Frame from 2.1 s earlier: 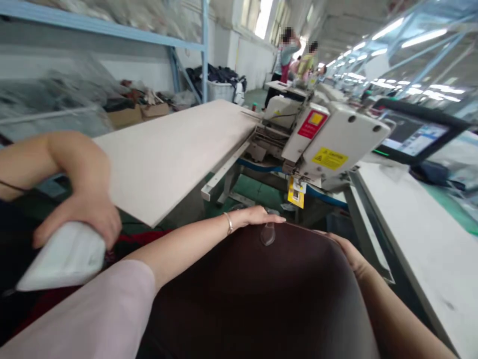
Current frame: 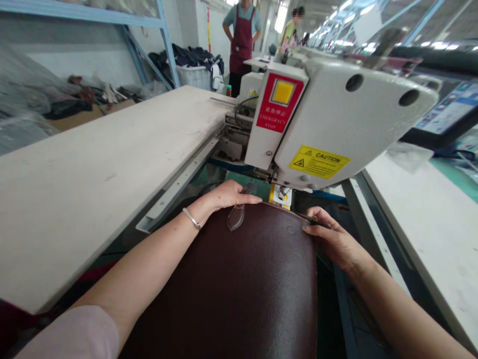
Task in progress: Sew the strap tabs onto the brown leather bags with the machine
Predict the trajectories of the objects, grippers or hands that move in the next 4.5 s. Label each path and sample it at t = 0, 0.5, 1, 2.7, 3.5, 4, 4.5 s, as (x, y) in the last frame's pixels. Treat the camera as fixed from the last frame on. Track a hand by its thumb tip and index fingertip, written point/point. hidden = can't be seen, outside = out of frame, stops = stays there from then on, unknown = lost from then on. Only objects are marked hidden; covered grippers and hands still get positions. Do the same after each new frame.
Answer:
brown leather bag: (243, 282) (239, 273) (241, 263) (236, 267) (238, 264) (239, 258) (239, 263)
right hand: (306, 227)/(311, 220) (295, 197)/(299, 194) (295, 204)/(294, 191) (290, 204)/(291, 193) (291, 203)/(291, 192) (289, 199)/(290, 189) (291, 202)/(291, 191)

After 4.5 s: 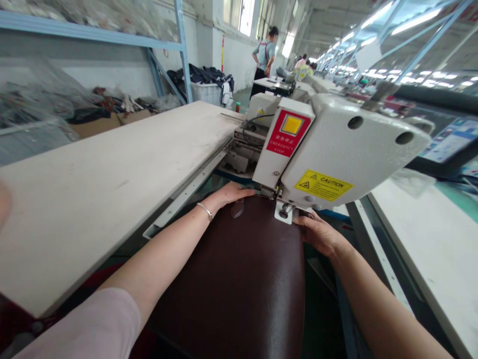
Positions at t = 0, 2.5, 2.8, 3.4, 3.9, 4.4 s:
brown leather bag: (239, 279) outside outside (285, 358) (286, 298) (286, 292)
left hand: (258, 193)/(246, 201) outside (274, 269)/(256, 264) (273, 235)/(265, 229) (272, 228)/(269, 205) (273, 224)/(272, 203)
right hand: (294, 220)/(294, 208) (246, 279)/(258, 283) (267, 289)/(280, 296) (319, 258)/(326, 273) (315, 223)/(315, 232) (315, 219)/(318, 230)

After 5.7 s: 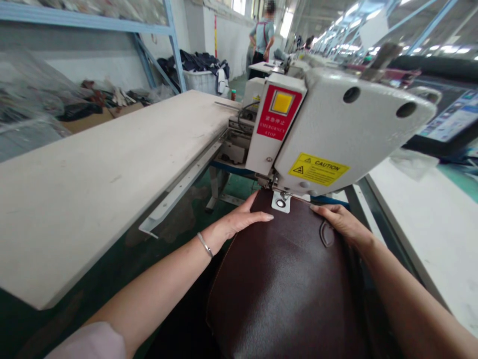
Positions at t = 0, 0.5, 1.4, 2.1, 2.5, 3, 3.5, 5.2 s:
brown leather bag: (282, 278) (282, 280) (285, 281) (286, 281) (283, 282) (287, 276) (289, 281) outside
left hand: (274, 218)/(269, 192) (272, 217)/(269, 191) (271, 217)/(267, 192) (277, 219)/(272, 196) (277, 215)/(272, 195) (278, 221)/(269, 199) (274, 221)/(273, 209) (246, 272)/(231, 278)
right hand: (311, 208)/(315, 221) (312, 209)/(314, 223) (311, 209)/(313, 222) (297, 208)/(296, 210) (297, 206)/(295, 207) stops

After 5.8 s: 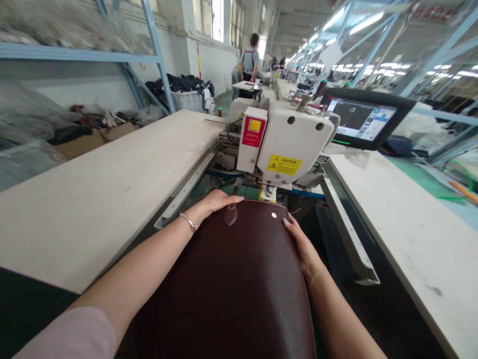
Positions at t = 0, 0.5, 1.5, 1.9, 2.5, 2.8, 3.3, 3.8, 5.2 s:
brown leather bag: (235, 282) (236, 258) (235, 259) (236, 258) (236, 257) (235, 258) (230, 257) (229, 258) (233, 255)
left hand: (244, 199)/(228, 209) (242, 184)/(229, 194) (241, 186)/(228, 195) (242, 186)/(230, 195) (240, 184)/(227, 193) stops
right hand: (283, 220)/(282, 213) (278, 208)/(273, 206) (277, 207)/(273, 204) (278, 207)/(273, 205) (279, 207)/(273, 205) (278, 207)/(274, 205) (274, 208)/(274, 203) (273, 208)/(271, 205) (273, 205)/(270, 205)

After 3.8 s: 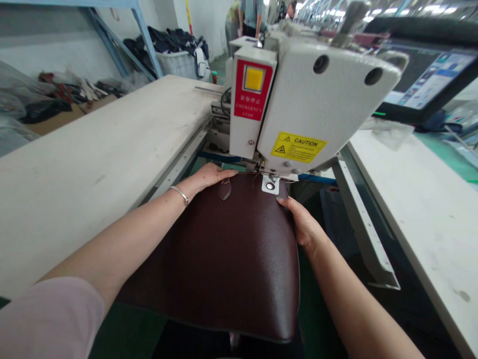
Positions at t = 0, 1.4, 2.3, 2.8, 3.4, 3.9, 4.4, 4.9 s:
brown leather bag: (224, 257) (229, 253) (227, 262) (236, 308) (246, 324) (261, 316) (282, 275) (281, 256)
left hand: (238, 172)/(222, 182) (237, 173)/(220, 184) (236, 178)/(218, 194) (257, 231)/(236, 231) (290, 286)/(274, 278) (252, 215)/(237, 216) (256, 187)/(251, 184) (255, 181)/(257, 171)
right hand: (277, 201)/(274, 197) (276, 197)/(273, 196) (283, 234)/(279, 225) (299, 274)/(302, 255) (243, 230)/(253, 237) (277, 232)/(285, 243) (299, 203)/(311, 212) (300, 187)/(304, 196)

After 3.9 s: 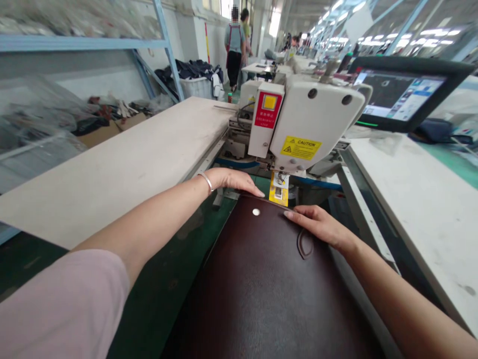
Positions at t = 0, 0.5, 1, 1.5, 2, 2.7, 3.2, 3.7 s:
brown leather bag: (273, 284) (290, 259) (289, 244) (288, 244) (290, 241) (290, 239) (296, 241) (292, 239)
left hand: (264, 203)/(251, 206) (267, 183)/(262, 183) (267, 180)/(268, 173) (267, 180)/(268, 174) (273, 188)/(267, 168) (273, 190)/(261, 172) (278, 193)/(264, 176) (275, 199)/(262, 181)
right hand: (285, 216)/(293, 229) (304, 198)/(315, 207) (306, 186)/(310, 195) (306, 185)/(314, 195) (305, 186)/(314, 195) (301, 184)/(309, 192) (304, 183)/(312, 191) unknown

